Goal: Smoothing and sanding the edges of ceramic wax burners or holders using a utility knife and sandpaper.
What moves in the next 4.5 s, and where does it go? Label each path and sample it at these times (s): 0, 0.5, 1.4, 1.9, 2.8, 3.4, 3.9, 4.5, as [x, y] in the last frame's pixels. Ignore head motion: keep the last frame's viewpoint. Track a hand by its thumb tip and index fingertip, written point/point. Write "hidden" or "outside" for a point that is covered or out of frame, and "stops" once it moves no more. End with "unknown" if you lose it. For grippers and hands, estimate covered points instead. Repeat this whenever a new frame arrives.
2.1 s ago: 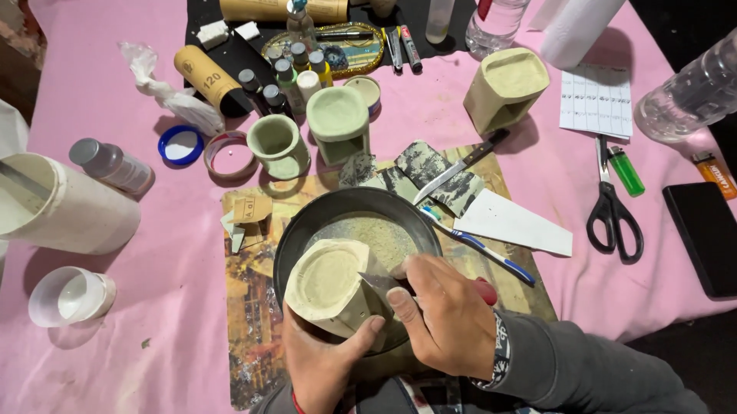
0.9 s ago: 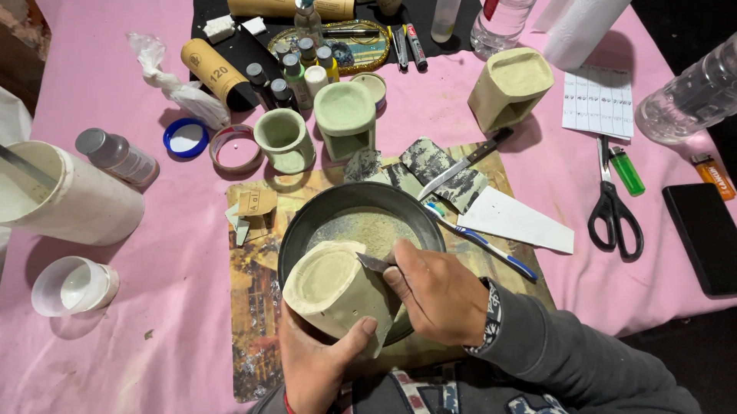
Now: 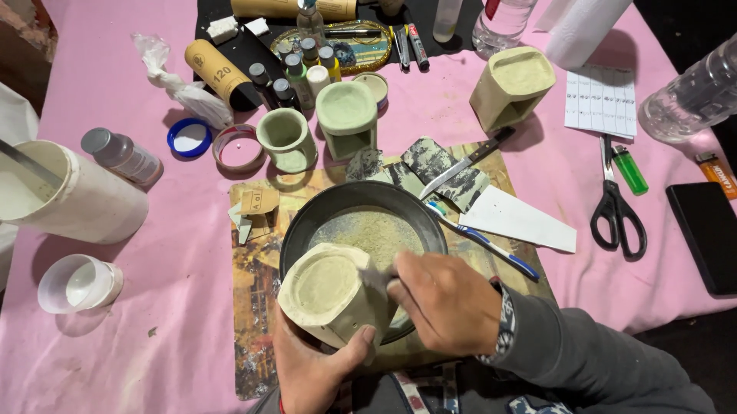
pale square ceramic wax burner: [333, 297] [332, 298] [332, 299] [332, 301] [333, 303] [336, 307] [344, 312] [344, 308]
red utility knife: [438, 283] [435, 274] [431, 278] [431, 273] [439, 274] [442, 311] [433, 306] [429, 300]
left hand: [369, 332]/[317, 278] [368, 333]/[315, 276] [369, 331]/[316, 278] [369, 334]/[316, 278] [367, 343]/[314, 281] [367, 352]/[316, 278] [365, 359]/[338, 279] [366, 352]/[335, 276]
right hand: [392, 286]/[407, 281] [389, 275]/[404, 269] [385, 284]/[403, 278] [386, 278]/[403, 272] [398, 268]/[406, 256] [402, 261]/[402, 284] [379, 305]/[374, 293] [375, 305]/[372, 280]

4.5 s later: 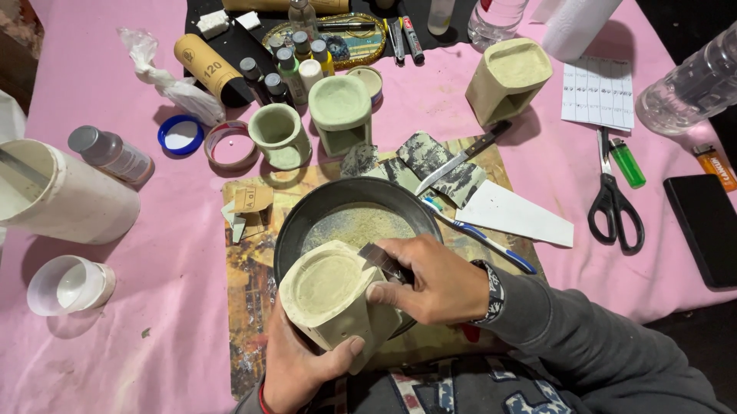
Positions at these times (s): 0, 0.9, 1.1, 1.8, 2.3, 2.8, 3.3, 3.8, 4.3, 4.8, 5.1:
pale square ceramic wax burner: [336, 299] [334, 297] [334, 297] [332, 293] [321, 289] [326, 290] [327, 290] [324, 289] [322, 291] stops
red utility knife: [421, 290] [423, 292] [424, 294] [422, 289] [432, 275] [431, 297] [435, 299] [437, 279] [439, 254] [438, 242] [428, 250]
left hand: [358, 343]/[327, 267] [357, 336]/[321, 267] [357, 336]/[324, 266] [358, 331]/[322, 266] [357, 327]/[302, 267] [362, 329]/[308, 271] [364, 329]/[312, 275] [361, 327]/[307, 270] [360, 330]/[304, 272] [357, 339]/[303, 274] [354, 333]/[303, 269]
right hand: [366, 296]/[365, 271] [365, 287]/[366, 269] [365, 287]/[372, 275] [363, 288]/[372, 268] [391, 246]/[382, 243] [381, 256]/[396, 277] [383, 257]/[402, 278] [390, 264]/[399, 267] [395, 274]/[390, 251] [389, 262]/[394, 244] [386, 282]/[382, 255]

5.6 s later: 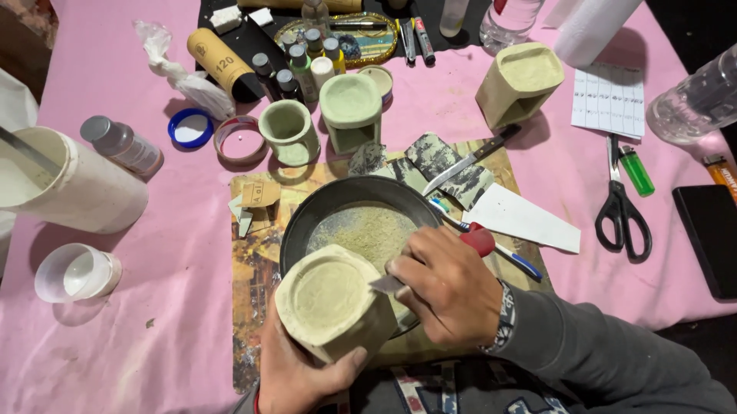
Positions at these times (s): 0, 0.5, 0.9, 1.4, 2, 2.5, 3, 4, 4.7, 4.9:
pale square ceramic wax burner: [333, 304] [337, 310] [332, 301] [337, 309] [342, 312] [339, 327] [337, 334] [328, 298] [337, 274] [324, 261]
red utility knife: [438, 260] [444, 251] [438, 255] [447, 243] [440, 248] [429, 253] [430, 259] [454, 260] [446, 277] [475, 289]
left hand: [360, 353]/[317, 270] [357, 357]/[317, 273] [352, 347]/[319, 272] [355, 357]/[320, 272] [356, 368]/[335, 273] [331, 386]/[328, 282] [325, 399]/[333, 289] [349, 353]/[316, 258] [337, 318]/[321, 253] [328, 301]/[308, 245]
right hand: [397, 294]/[395, 270] [398, 275]/[402, 259] [398, 291]/[398, 270] [395, 268]/[398, 250] [400, 271]/[402, 261] [391, 279]/[394, 268] [393, 292]/[395, 276] [415, 241]/[423, 248] [406, 300]/[360, 226] [426, 310]/[395, 279]

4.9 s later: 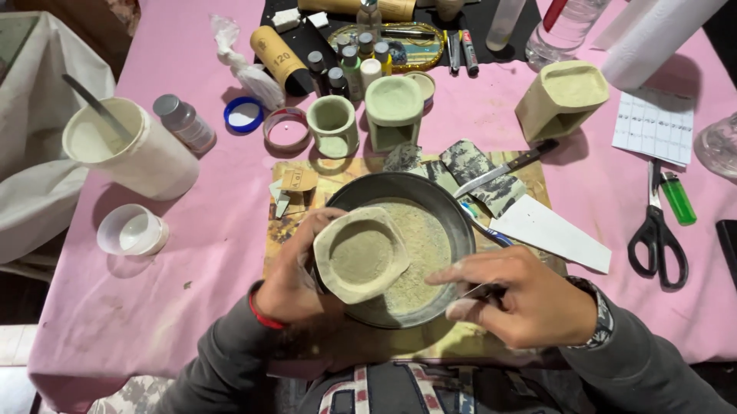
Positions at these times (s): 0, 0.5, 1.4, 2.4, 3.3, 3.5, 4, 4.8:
pale square ceramic wax burner: [360, 254] [357, 231] [372, 255] [371, 243] [361, 236] [357, 242] [371, 250] [384, 266]
red utility knife: [507, 299] [499, 272] [473, 280] [470, 305] [471, 308] [490, 270] [470, 295] [476, 274]
left hand: [359, 293]/[348, 236] [347, 273]/[342, 215] [400, 299]/[357, 252] [378, 284]/[364, 259] [382, 273]/[359, 259] [372, 280]/[350, 255] [366, 266]/[363, 235] [416, 327]/[369, 224]
right hand: [455, 314]/[428, 279] [447, 280]/[439, 242] [427, 228]/[436, 251] [424, 243]/[432, 274] [428, 251]/[440, 283] [437, 229]/[452, 239] [402, 300]/[401, 215] [415, 313]/[389, 209]

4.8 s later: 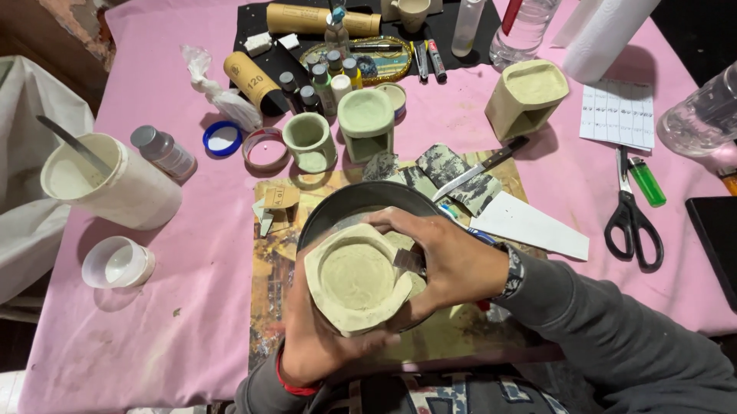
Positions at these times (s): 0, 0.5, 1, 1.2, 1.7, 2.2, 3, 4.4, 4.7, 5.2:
pale square ceramic wax burner: [359, 279] [339, 261] [344, 260] [343, 258] [342, 250] [333, 246] [341, 262] [357, 275] [352, 268] [365, 255]
red utility knife: [449, 279] [460, 285] [450, 301] [448, 319] [454, 318] [489, 213] [495, 220] [503, 233] stops
left hand: [394, 337]/[342, 239] [368, 276]/[291, 234] [374, 285]/[300, 235] [374, 278]/[300, 232] [368, 268]/[299, 224] [365, 272]/[299, 212] [354, 285]/[335, 227] [318, 276]/[353, 233] [303, 246]/[345, 226] [315, 254]/[354, 234]
right hand: [393, 323]/[360, 224] [417, 248]/[423, 266] [400, 245]/[417, 273] [394, 264]/[410, 290] [399, 255]/[413, 285] [444, 192]/[461, 193] [439, 195]/[442, 164] [365, 347]/[398, 232] [375, 334]/[400, 235] [397, 296]/[401, 226]

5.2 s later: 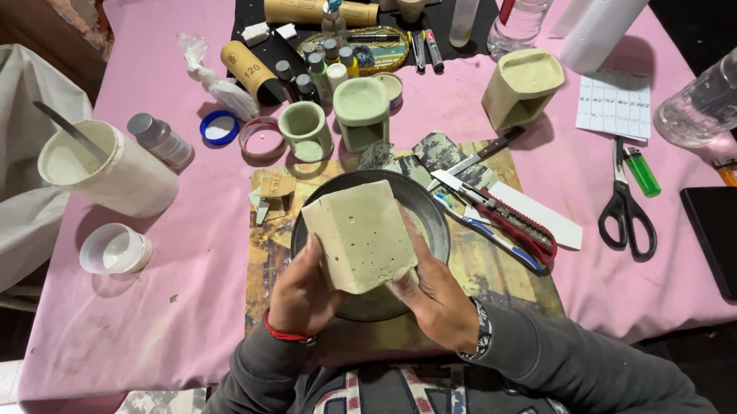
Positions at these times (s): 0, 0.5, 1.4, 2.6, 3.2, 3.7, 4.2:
pale square ceramic wax burner: [359, 237] [343, 255] [352, 268] [353, 288] [350, 291] [351, 294] [346, 290]
red utility knife: [497, 215] [497, 215] [496, 215] [436, 239] [429, 270] [423, 275] [435, 236]
blue and white toothbrush: [489, 235] [479, 228] [461, 232] [461, 232] [461, 232] [461, 232] hidden
left hand: [310, 236]/[349, 217] [285, 245]/[331, 219] [317, 251]/[360, 238] [320, 266]/[364, 262] [316, 267]/[366, 266] [318, 268]/[369, 267] [318, 271]/[360, 268]
right hand: [391, 277]/[395, 208] [450, 230]/[448, 202] [487, 227]/[500, 207] [413, 267]/[431, 251] [409, 291]/[427, 278] [407, 301]/[418, 282] [409, 263]/[424, 246]

